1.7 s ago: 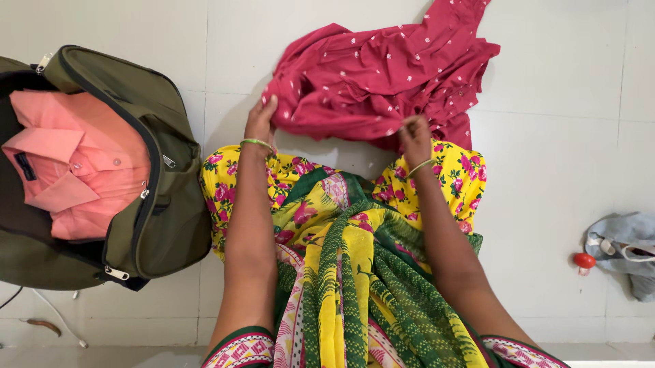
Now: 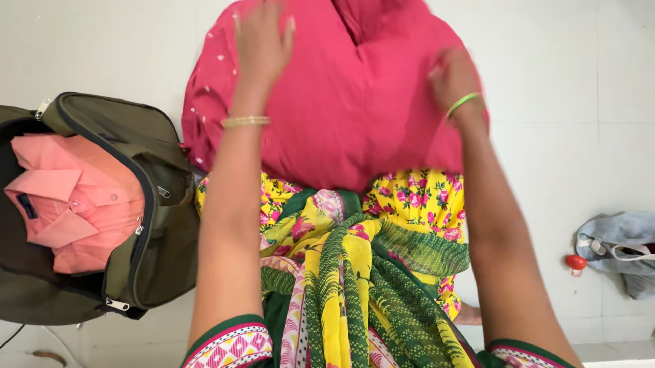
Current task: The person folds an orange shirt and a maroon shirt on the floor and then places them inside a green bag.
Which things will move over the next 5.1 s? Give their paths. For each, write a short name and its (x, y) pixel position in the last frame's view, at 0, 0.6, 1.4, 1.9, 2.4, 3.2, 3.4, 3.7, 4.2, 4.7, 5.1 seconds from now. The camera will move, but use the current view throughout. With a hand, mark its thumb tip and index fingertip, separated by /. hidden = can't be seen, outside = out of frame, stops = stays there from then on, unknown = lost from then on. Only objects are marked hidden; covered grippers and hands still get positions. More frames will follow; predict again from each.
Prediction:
maroon shirt with white print: (338, 82) (328, 87) (324, 94) (323, 92) (305, 100) (308, 105) (307, 106) (307, 103) (306, 102) (307, 105) (305, 112)
left hand: (294, 41)/(279, 27) (306, 158)/(296, 139) (299, 162)/(288, 140) (298, 163)/(284, 151) (300, 168)/(296, 153) (323, 179)/(316, 170) stops
right hand: (439, 74)/(440, 61) (412, 148)/(419, 136) (454, 152)/(474, 147) (480, 120)/(480, 115) (346, 174)/(340, 167) (361, 165)/(358, 152) (362, 165)/(360, 154) (363, 168)/(360, 157) (362, 171)/(361, 155) (364, 163)/(362, 157) (357, 172)/(355, 162)

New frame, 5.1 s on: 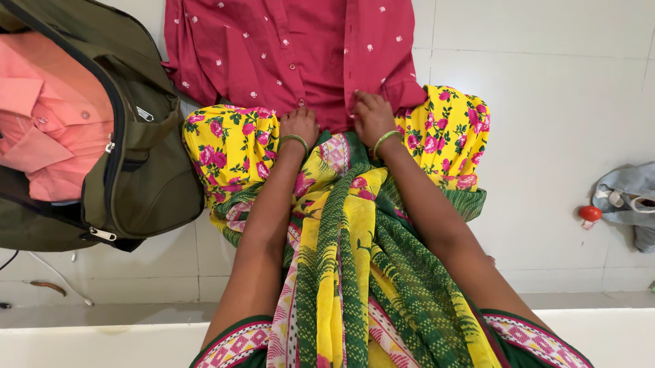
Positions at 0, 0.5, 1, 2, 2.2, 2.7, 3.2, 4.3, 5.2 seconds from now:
maroon shirt with white print: (300, 43) (299, 46) (296, 46) (298, 47) (298, 47) (300, 47) (302, 45) (302, 55) (310, 59)
left hand: (317, 127)/(310, 115) (292, 97)/(289, 87) (304, 110)/(301, 100) (301, 92)/(298, 90) (301, 75)/(299, 72) (289, 42)/(289, 41) (293, 55)/(287, 58) (337, 92)/(334, 82) (308, 74)/(303, 67)
right hand: (357, 121)/(356, 109) (353, 114)/(357, 109) (348, 111)/(339, 89) (367, 92)/(371, 88) (373, 86)/(380, 80) (370, 84)/(382, 75) (375, 88)/(386, 78) (366, 97)/(373, 80) (387, 81)/(401, 54)

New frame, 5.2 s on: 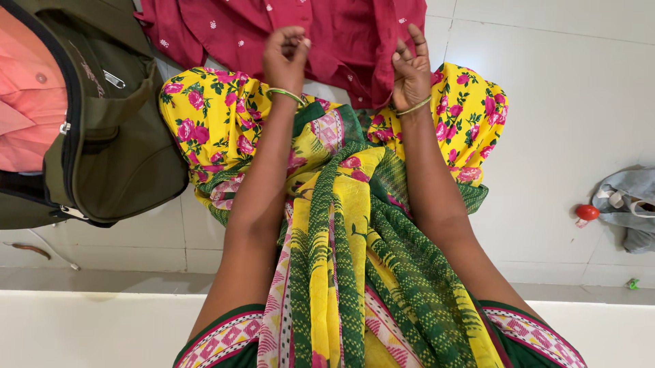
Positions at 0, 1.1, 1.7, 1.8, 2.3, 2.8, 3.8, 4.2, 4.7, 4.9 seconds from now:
maroon shirt with white print: (312, 26) (298, 21) (298, 21) (298, 21) (300, 33) (297, 33) (294, 18) (295, 18) (303, 21) (306, 23)
left hand: (308, 42)/(303, 33) (311, 64)/(310, 54) (333, 115)/(338, 95) (330, 112)/(336, 91) (327, 93)/(323, 85) (318, 100)/(312, 86) (309, 85)/(304, 77) (310, 80)/(305, 75) (333, 75)/(332, 71) (340, 72)/(340, 66)
right hand: (393, 58)/(412, 28) (399, 56)/(402, 36) (382, 56)/(379, 49) (386, 54)/(386, 49) (401, 70)/(404, 71) (359, 115)/(369, 117) (341, 105)/(337, 98) (350, 89)/(349, 87) (367, 79)/(379, 64) (367, 81)/(379, 65)

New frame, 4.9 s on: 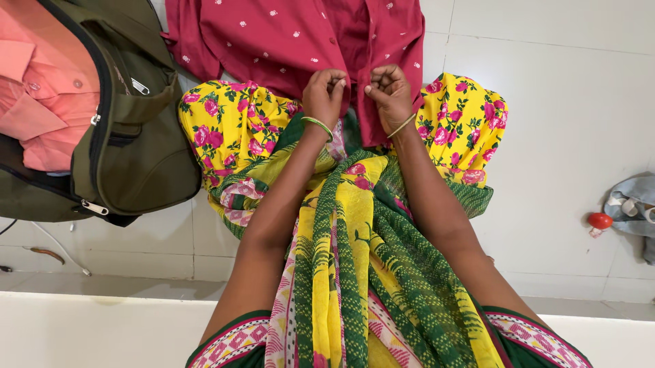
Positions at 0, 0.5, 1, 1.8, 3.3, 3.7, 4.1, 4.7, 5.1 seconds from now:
right hand: (367, 88)/(379, 72) (367, 88)/(378, 74) (361, 90)/(369, 74) (359, 92)/(371, 74) (351, 93)/(363, 83) (350, 93)/(357, 85) (352, 93)/(358, 85) (352, 90)/(352, 88) (352, 96)/(352, 92)

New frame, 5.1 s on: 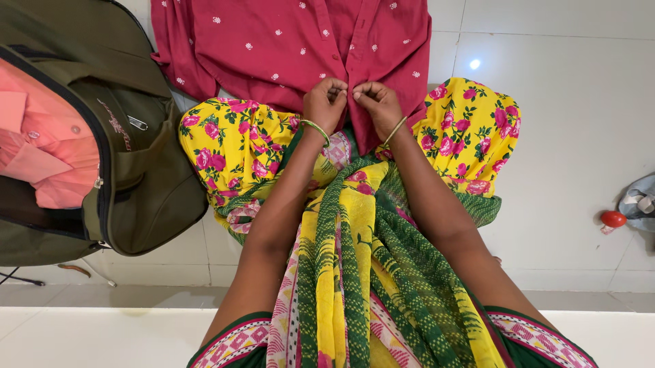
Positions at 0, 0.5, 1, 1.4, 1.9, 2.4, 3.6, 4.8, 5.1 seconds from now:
left hand: (344, 92)/(344, 87) (346, 91)/(345, 89) (347, 94)/(346, 90) (344, 93)/(343, 90) (348, 94)/(340, 94) (345, 90)/(335, 91) (328, 88)/(316, 77) (324, 76)/(320, 71) (326, 77)/(321, 71)
right hand: (356, 96)/(355, 92) (352, 106)/(355, 98) (356, 103)/(358, 96) (359, 96)/(357, 94) (348, 103)/(351, 97) (345, 102)/(348, 96) (364, 89)/(367, 82) (334, 86)/(337, 74) (336, 81)/(335, 71)

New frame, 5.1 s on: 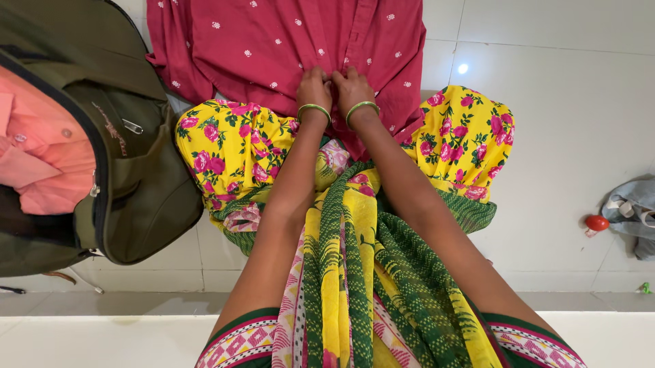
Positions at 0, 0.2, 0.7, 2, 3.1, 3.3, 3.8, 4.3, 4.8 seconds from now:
maroon shirt with white print: (299, 44) (300, 44) (303, 46) (302, 41) outside outside outside outside outside
left hand: (327, 82)/(322, 76) (331, 79)/(325, 76) (343, 69)/(339, 67) (347, 69)/(344, 67) (346, 62)/(337, 64) (341, 64)/(333, 66) (334, 71)/(325, 66) (332, 72)/(324, 69) (339, 75)/(331, 70)
right hand: (338, 86)/(337, 76) (351, 86)/(344, 77) (361, 76)/(371, 64) (355, 75)/(367, 68) (348, 72)/(356, 66) (344, 74)/(350, 69) (341, 83)/(343, 76) (341, 80)/(341, 75) (345, 83)/(345, 79)

